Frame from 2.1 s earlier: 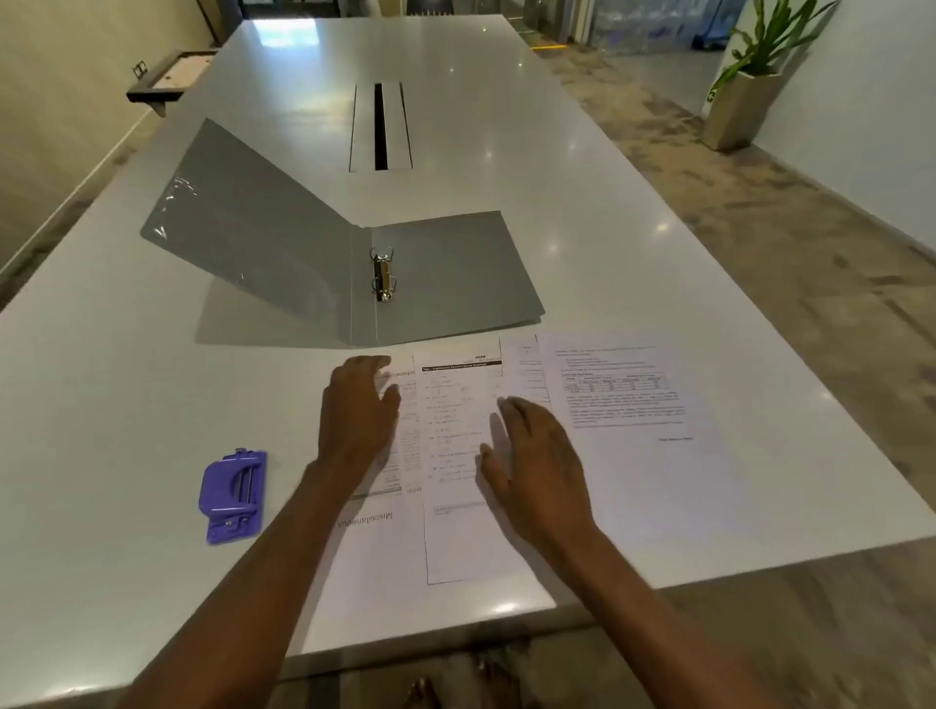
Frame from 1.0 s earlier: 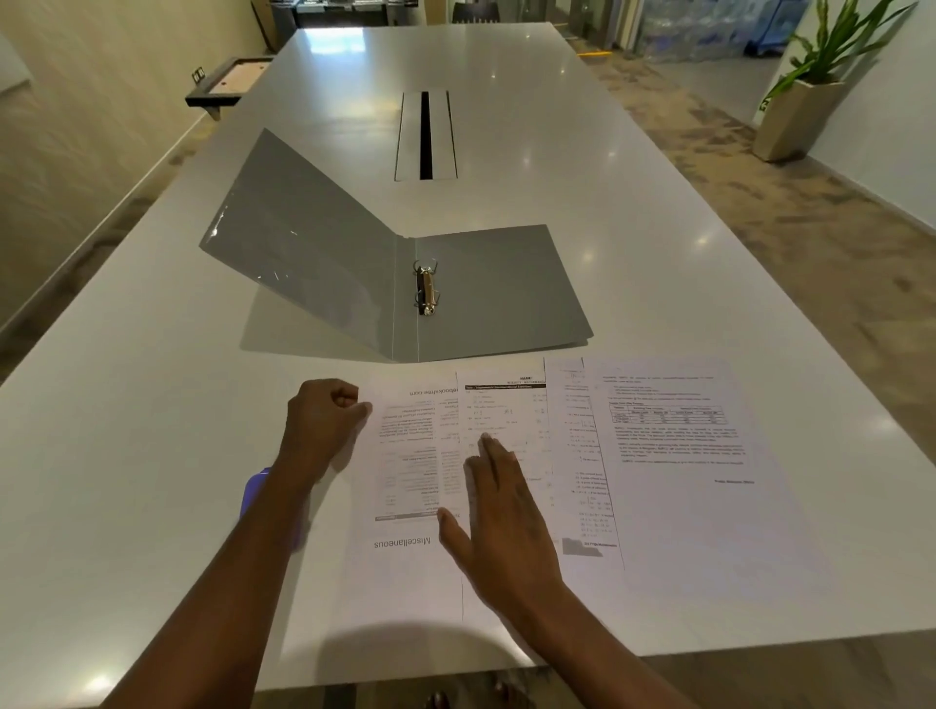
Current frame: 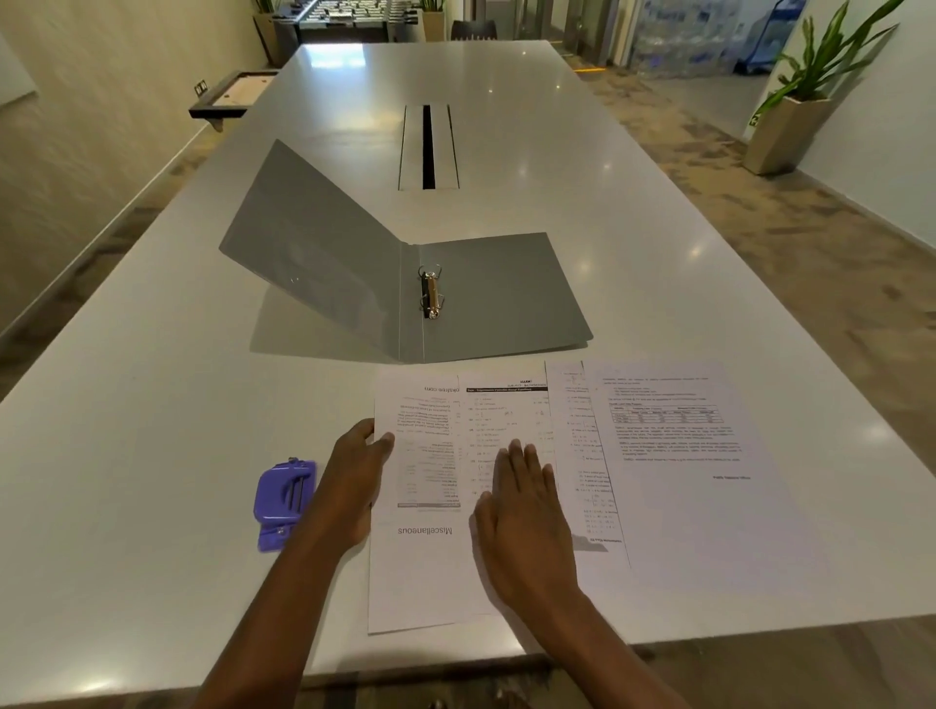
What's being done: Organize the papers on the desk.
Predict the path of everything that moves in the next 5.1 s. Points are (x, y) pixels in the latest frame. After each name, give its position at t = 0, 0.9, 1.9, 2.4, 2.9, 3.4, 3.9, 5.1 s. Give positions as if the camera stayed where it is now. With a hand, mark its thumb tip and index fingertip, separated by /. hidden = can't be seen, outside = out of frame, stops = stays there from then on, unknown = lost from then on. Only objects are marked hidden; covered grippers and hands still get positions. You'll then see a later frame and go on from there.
printed sheet with large heading: (420, 500) (407, 630) (451, 616) (466, 618) (455, 618) (425, 621) (405, 623) hidden
printed sheet with black header bar: (494, 456) (469, 488) (514, 485) (543, 499) (529, 494) (440, 483) (440, 614) hidden
printed sheet with table and paragraph: (696, 469) (696, 469) (682, 479) (684, 474) (704, 459) (542, 451) (467, 469) (465, 477)
two-column printed papers: (586, 468) (586, 468) (586, 468) (586, 468) (586, 468) (586, 468) (586, 468) (639, 464)
left hand: (392, 434)/(403, 424) (403, 432)/(411, 419) (440, 428)/(452, 422) (454, 434)/(461, 429) (445, 436)/(453, 429) (405, 423)/(420, 433) (408, 426)/(413, 414) (410, 427)/(409, 415)
right hand: (489, 492)/(505, 442) (428, 486)/(454, 430) (702, 464)/(767, 458) (716, 476)/(765, 458) (770, 451)/(771, 446) (609, 428)/(609, 423) (525, 441)/(527, 435) (659, 464)/(728, 452)

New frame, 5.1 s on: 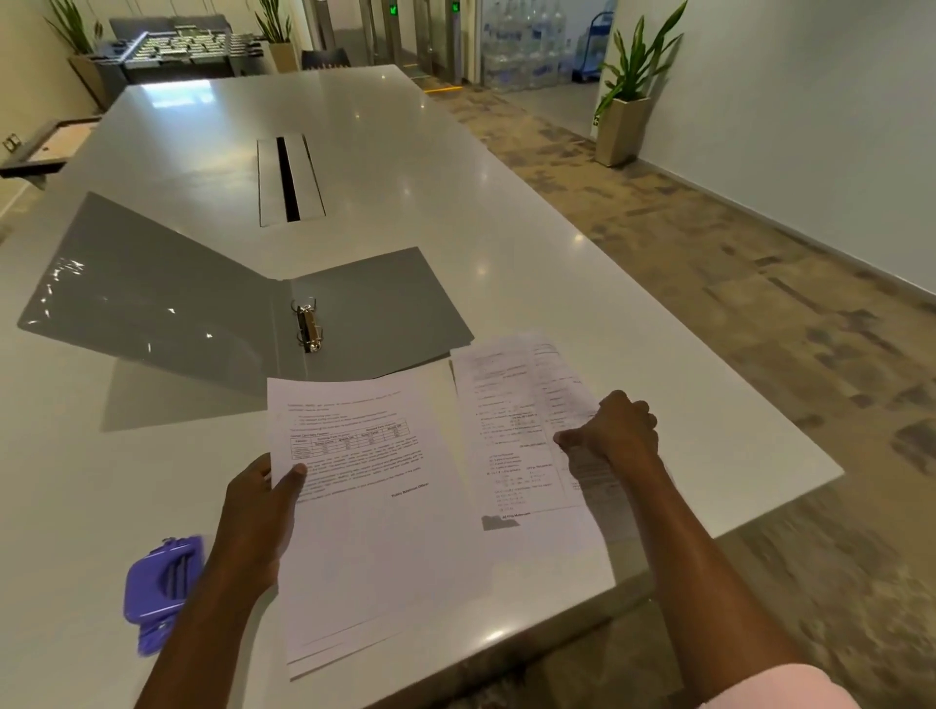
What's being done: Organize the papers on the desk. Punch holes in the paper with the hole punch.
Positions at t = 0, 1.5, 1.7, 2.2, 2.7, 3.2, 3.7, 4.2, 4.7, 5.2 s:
printed sheet with table and paragraph: (373, 504) (323, 519) (287, 533) hidden hidden hidden hidden hidden hidden hidden
two-column printed papers: (538, 446) (461, 424) (409, 467) (359, 508) (332, 424) (349, 387) (349, 386) (306, 342) (339, 382) (358, 377)
left hand: (302, 468)/(301, 457) (285, 477)/(287, 464) (264, 475)/(289, 483) (285, 477)/(287, 466) (234, 424)/(236, 402) (300, 405)/(292, 389) (309, 430)/(295, 414) (308, 399)/(283, 373) (51, 395)/(194, 381) (265, 416)/(260, 386)
right hand: (550, 441)/(607, 415) (508, 380)/(494, 379) (452, 423)/(446, 426) (392, 464)/(403, 443) (387, 400)/(377, 397) (388, 394)/(387, 382) (392, 415)/(392, 403) (386, 424)/(392, 382) (431, 406)/(427, 373) (446, 376)/(441, 356)

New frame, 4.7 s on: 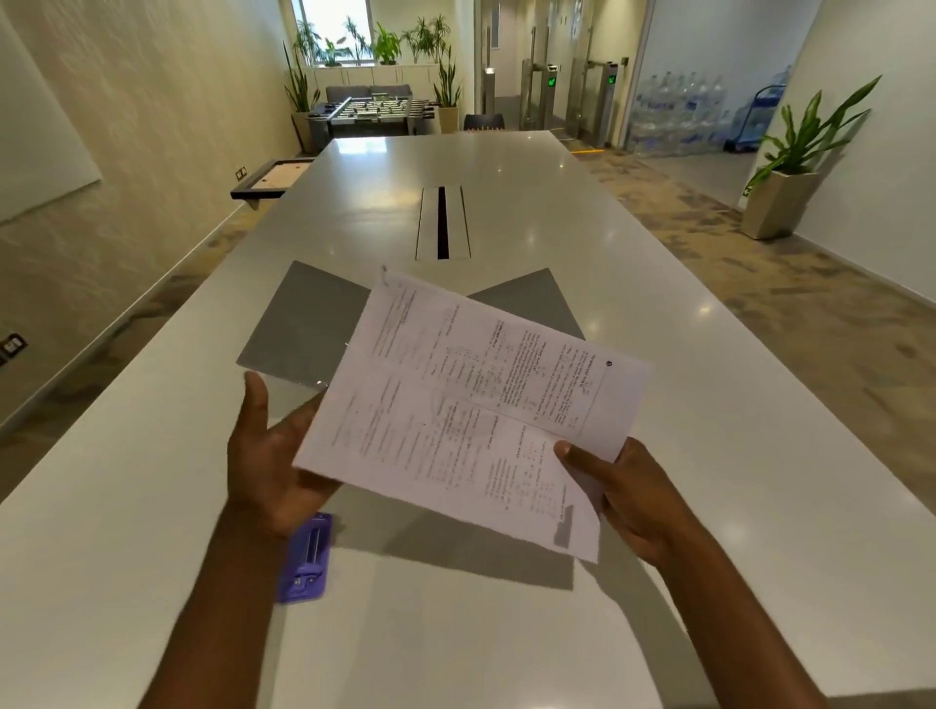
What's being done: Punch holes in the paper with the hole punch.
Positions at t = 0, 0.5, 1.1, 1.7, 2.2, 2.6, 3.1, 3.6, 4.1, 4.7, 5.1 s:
purple hole punch: (306, 557) (306, 557) (306, 557) (306, 557) (306, 557) (306, 557) (306, 557) (306, 557) (267, 556) (262, 538) (265, 540)
two-column printed papers: (477, 409) (496, 409) (498, 427) (488, 442) (459, 448) (438, 489) (422, 513) (431, 536) (414, 558) (409, 555) (405, 550)
left hand: (281, 373)/(367, 383) (418, 425)/(418, 399) (426, 458)/(417, 438) (407, 468)/(413, 439) (362, 460)/(370, 447) (346, 442)/(366, 431) (351, 450)/(362, 448) (293, 440)/(300, 441) (287, 530)/(297, 544) (288, 529)/(286, 550) (290, 534)/(280, 546)
right hand: (561, 451)/(560, 419) (579, 426)/(578, 406) (572, 456)/(573, 438) (563, 465)/(553, 438) (539, 452)/(524, 432) (495, 415)/(480, 419) (468, 472)/(457, 470) (471, 506)/(465, 505) (458, 532)/(449, 530) (451, 534)/(445, 531) (445, 525)/(440, 522)

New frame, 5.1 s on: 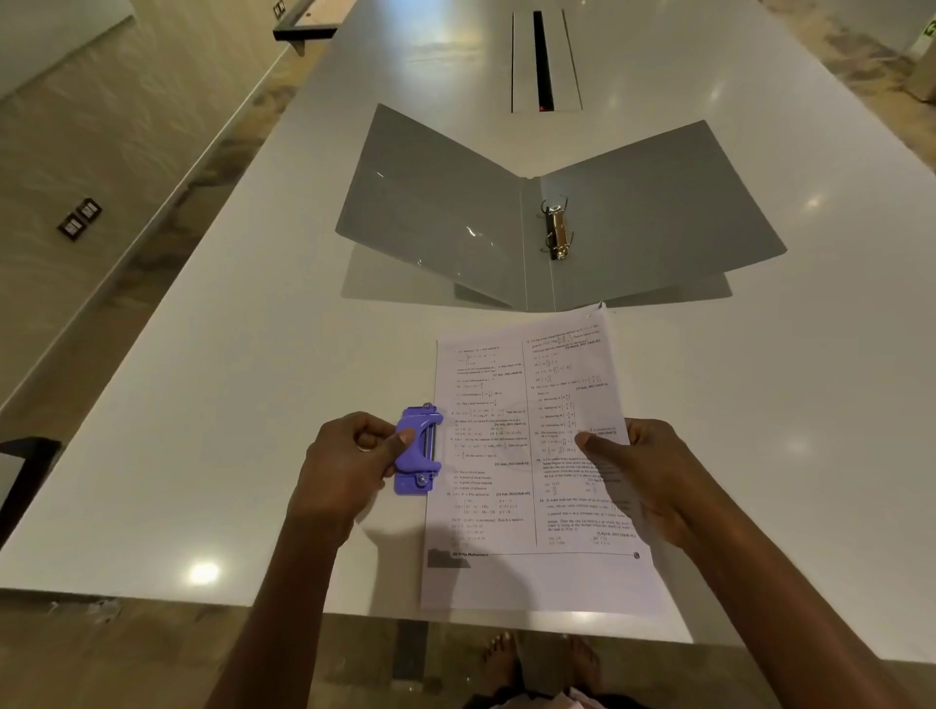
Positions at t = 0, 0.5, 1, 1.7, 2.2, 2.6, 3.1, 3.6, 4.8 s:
two-column printed papers: (531, 456) (531, 463) (528, 449) (529, 442) (530, 427) (530, 430) (517, 437) (519, 441) (517, 450)
right hand: (581, 436)/(570, 430) (579, 446)/(567, 439) (578, 431)/(567, 425) (579, 424)/(567, 418) (575, 410)/(568, 403) (575, 417)/(567, 410) (563, 423)/(553, 415) stops

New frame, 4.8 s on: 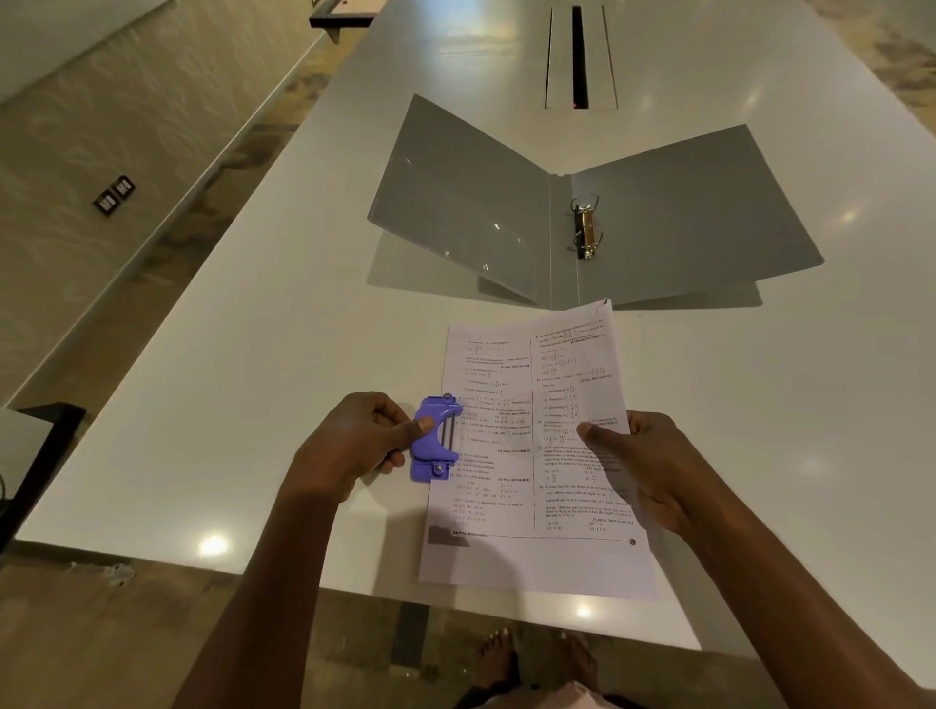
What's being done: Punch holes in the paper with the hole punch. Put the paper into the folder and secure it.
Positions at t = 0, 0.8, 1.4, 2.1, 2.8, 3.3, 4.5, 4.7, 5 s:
gray ring binder: (573, 234) (573, 234) (573, 234) (573, 234) (573, 234) (573, 234) (579, 216) (582, 221) (593, 244)
two-column printed papers: (534, 446) (535, 446) (554, 450) (634, 465) (708, 431) (720, 369) (730, 280) (743, 281) (763, 280)
left hand: (426, 418)/(405, 431) (436, 421)/(401, 434) (438, 413)/(406, 437) (449, 373)/(425, 366) (613, 426)/(613, 425) (627, 374)/(627, 373) (641, 278)/(572, 213) (644, 283)/(574, 220) (658, 313)/(587, 247)
right hand: (583, 429)/(571, 420) (582, 428)/(572, 423) (604, 440)/(595, 434) (696, 457)/(680, 446) (784, 422)/(755, 406) (802, 380)/(772, 375) (780, 296)/(774, 297) (795, 299)/(789, 299) (825, 292)/(815, 293)

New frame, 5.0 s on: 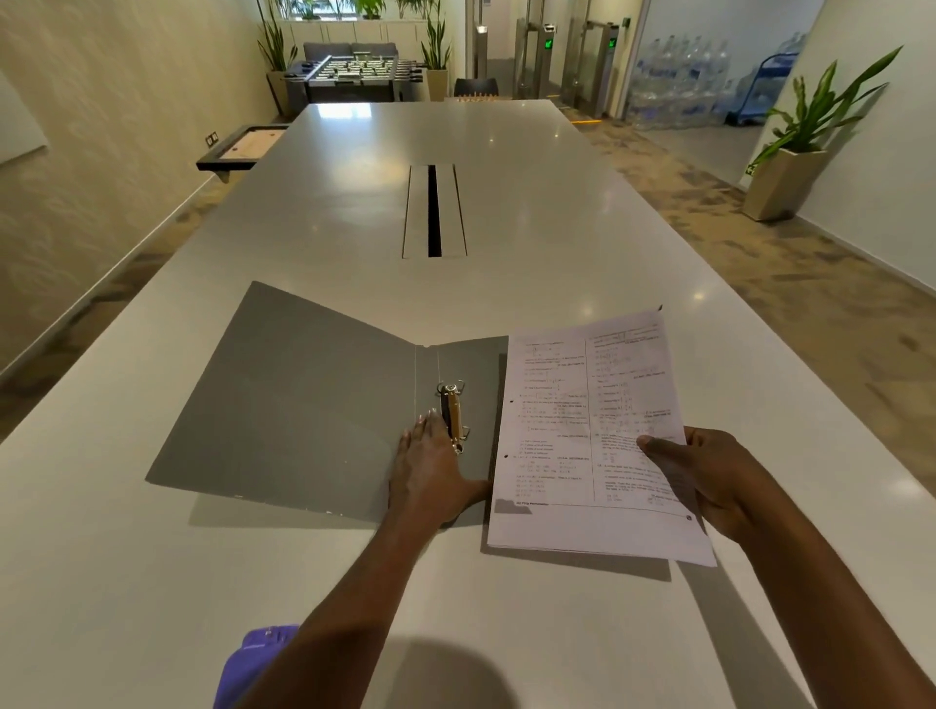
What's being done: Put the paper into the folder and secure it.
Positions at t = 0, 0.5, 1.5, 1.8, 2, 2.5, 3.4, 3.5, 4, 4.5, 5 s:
gray ring binder: (434, 409) (450, 484) (459, 521) (460, 521) (460, 529) (458, 539) (455, 575) stops
two-column printed papers: (591, 434) (589, 466) (604, 509) (609, 502) (611, 493) (607, 503) (603, 539) (598, 538) (595, 546) stops
left hand: (505, 477)/(432, 409) (515, 563)/(460, 481) (479, 413)/(478, 443) (468, 443)/(475, 449) (462, 452)/(468, 445) (468, 493)/(470, 488) (478, 476)/(476, 494) (486, 484)/(475, 499) (485, 506)/(482, 506) (486, 504)/(484, 509) (476, 509)/(467, 521)
right hand: (641, 446)/(636, 443) (639, 473)/(624, 469) (656, 513)/(643, 511) (659, 509)/(646, 505) (661, 501)/(648, 496) (664, 510)/(645, 504) (659, 532)/(649, 526) (659, 531)/(649, 527) (654, 541)/(647, 538) (653, 545)/(641, 541) (661, 541)/(653, 543)

